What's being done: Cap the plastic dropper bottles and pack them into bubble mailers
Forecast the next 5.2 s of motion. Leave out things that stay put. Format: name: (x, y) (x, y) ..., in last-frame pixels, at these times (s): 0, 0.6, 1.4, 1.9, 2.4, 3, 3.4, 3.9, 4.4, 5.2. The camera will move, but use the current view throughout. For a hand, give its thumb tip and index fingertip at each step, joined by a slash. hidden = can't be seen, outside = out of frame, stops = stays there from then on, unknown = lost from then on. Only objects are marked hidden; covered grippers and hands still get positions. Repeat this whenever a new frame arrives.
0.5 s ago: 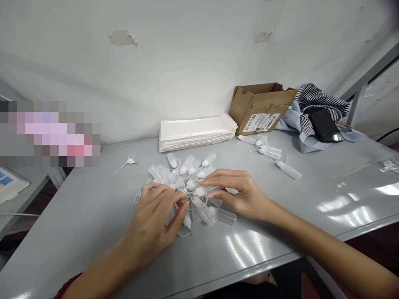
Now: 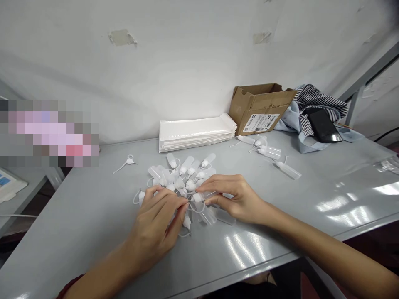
translucent dropper bottle with white cap: (204, 197) (199, 184) (187, 175) stops
translucent dropper bottle with white cap: (270, 154) (270, 154) (265, 154) (237, 158) (221, 192) (225, 193) (220, 196) (213, 206) (213, 206) (212, 209)
left hand: (183, 205)/(191, 208) (178, 200)/(181, 203) (173, 192)/(173, 194) (176, 198)/(179, 195) (188, 210)/(194, 201) (189, 213)/(196, 210) (187, 210)/(194, 211) (188, 210)/(196, 210) (188, 211)/(196, 210) (189, 216)/(198, 219)
right hand: (206, 199)/(193, 194) (211, 191)/(202, 177) (266, 156)/(262, 150) (237, 158)/(231, 154) (224, 189)/(215, 189) (230, 190)/(217, 191) (216, 193)/(210, 197) (209, 206)/(204, 205) (207, 206)/(203, 206) (206, 207)/(208, 201)

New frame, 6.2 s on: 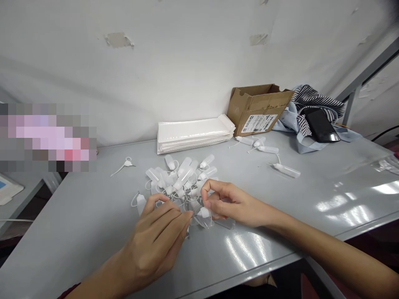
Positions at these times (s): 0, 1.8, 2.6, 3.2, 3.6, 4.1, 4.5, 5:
translucent dropper bottle with white cap: (209, 211) (191, 183) stops
translucent dropper bottle with white cap: (287, 170) (281, 173) (215, 197) (217, 195) (216, 202) (213, 208) stops
left hand: (183, 219)/(194, 220) (163, 194)/(155, 214) (185, 213)/(191, 212) (182, 212)/(190, 211) (180, 211)/(192, 210) (184, 212)/(196, 207) stops
right hand: (204, 204)/(207, 204) (281, 176)/(280, 169) (216, 200)/(208, 199) (220, 197)/(212, 195) (215, 207)/(208, 207) (213, 214)/(206, 213) stops

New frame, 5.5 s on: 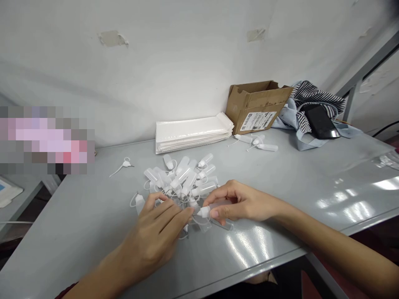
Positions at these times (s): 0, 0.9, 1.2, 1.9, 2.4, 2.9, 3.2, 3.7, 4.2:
translucent dropper bottle with white cap: (212, 210) (210, 204) (210, 205) (209, 210) (210, 204) (211, 207) (205, 188) stops
translucent dropper bottle with white cap: (267, 147) (267, 147) (267, 147) (267, 147) (267, 147) (267, 147) (267, 147) (265, 148) (251, 143)
left hand: (180, 215)/(195, 213) (185, 211)/(193, 206) (181, 211)/(190, 213) (183, 218)/(194, 218) (183, 213)/(192, 212) (185, 216)/(193, 218) (178, 206)/(181, 213) (172, 199)/(172, 209) (176, 204)/(174, 219)
right hand: (208, 216)/(204, 219) (205, 215)/(202, 213) (205, 214)/(203, 214) (206, 218)/(203, 222) (206, 214)/(203, 212) (207, 218)/(203, 217) (232, 156)/(231, 159) (263, 153)/(258, 147) (254, 147)/(249, 136)

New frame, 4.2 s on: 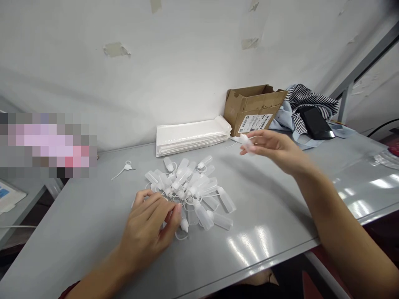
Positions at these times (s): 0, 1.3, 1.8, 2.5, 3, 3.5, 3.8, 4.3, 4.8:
translucent dropper bottle with white cap: (247, 145) (211, 211) (211, 212) (213, 211) (209, 215) (211, 209) stops
left hand: (177, 205)/(175, 219) (186, 216)/(191, 219) (187, 216)/(191, 221) (190, 219)/(193, 225) (190, 220)/(195, 225) (183, 216)/(189, 220) (183, 215)/(190, 221) (185, 219)/(193, 225) (187, 221)/(192, 218)
right hand: (251, 148)/(246, 138) (213, 208)/(203, 212) (213, 209)/(202, 212) (210, 215)/(204, 213) (208, 213)/(202, 214) (211, 205)/(206, 206) (209, 206)/(206, 207) (208, 210)/(207, 210) (211, 207)/(209, 207)

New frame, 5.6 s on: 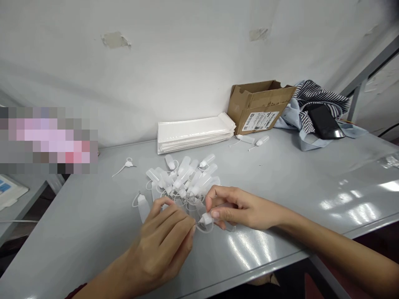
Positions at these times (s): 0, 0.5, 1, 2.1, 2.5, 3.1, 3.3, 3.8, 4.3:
translucent dropper bottle with white cap: (214, 216) (215, 215) (215, 212) (203, 186) (203, 186) (203, 186) hidden hidden hidden
translucent dropper bottle with white cap: (262, 140) (262, 140) (262, 140) (261, 144) (265, 146) (235, 166) (223, 184) (216, 201) (215, 214)
left hand: (186, 224)/(196, 231) (188, 223)/(198, 226) (187, 221)/(195, 226) (174, 200)/(171, 210) (172, 201)/(168, 217) (174, 206)/(177, 212) (179, 207)/(183, 203) (182, 208)/(190, 211) (186, 217)/(196, 218)
right hand: (210, 216)/(210, 214) (210, 219)/(210, 214) (211, 218)/(213, 211) (269, 153)/(255, 142) (267, 150)/(256, 144) (230, 168)/(226, 163) (220, 188)/(211, 182) (214, 206)/(200, 200) (215, 220)/(199, 216)

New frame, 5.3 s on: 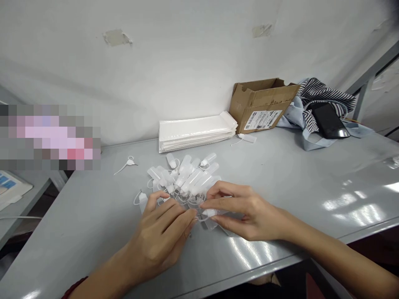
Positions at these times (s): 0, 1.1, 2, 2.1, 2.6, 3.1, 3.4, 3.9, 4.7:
left hand: (187, 216)/(197, 217) (188, 218)/(199, 219) (187, 215)/(196, 217) (187, 215)/(196, 218) (189, 217)/(199, 222) (189, 218)/(199, 221) (190, 221)/(196, 212) (187, 217)/(194, 223) (173, 193)/(174, 187)
right hand: (217, 218)/(199, 213) (216, 220)/(200, 214) (214, 217)/(198, 208) (214, 218)/(198, 211) (214, 220)/(198, 214) (213, 221)/(197, 218) (210, 220)/(194, 214) (210, 221)/(195, 216) (247, 146)/(240, 139)

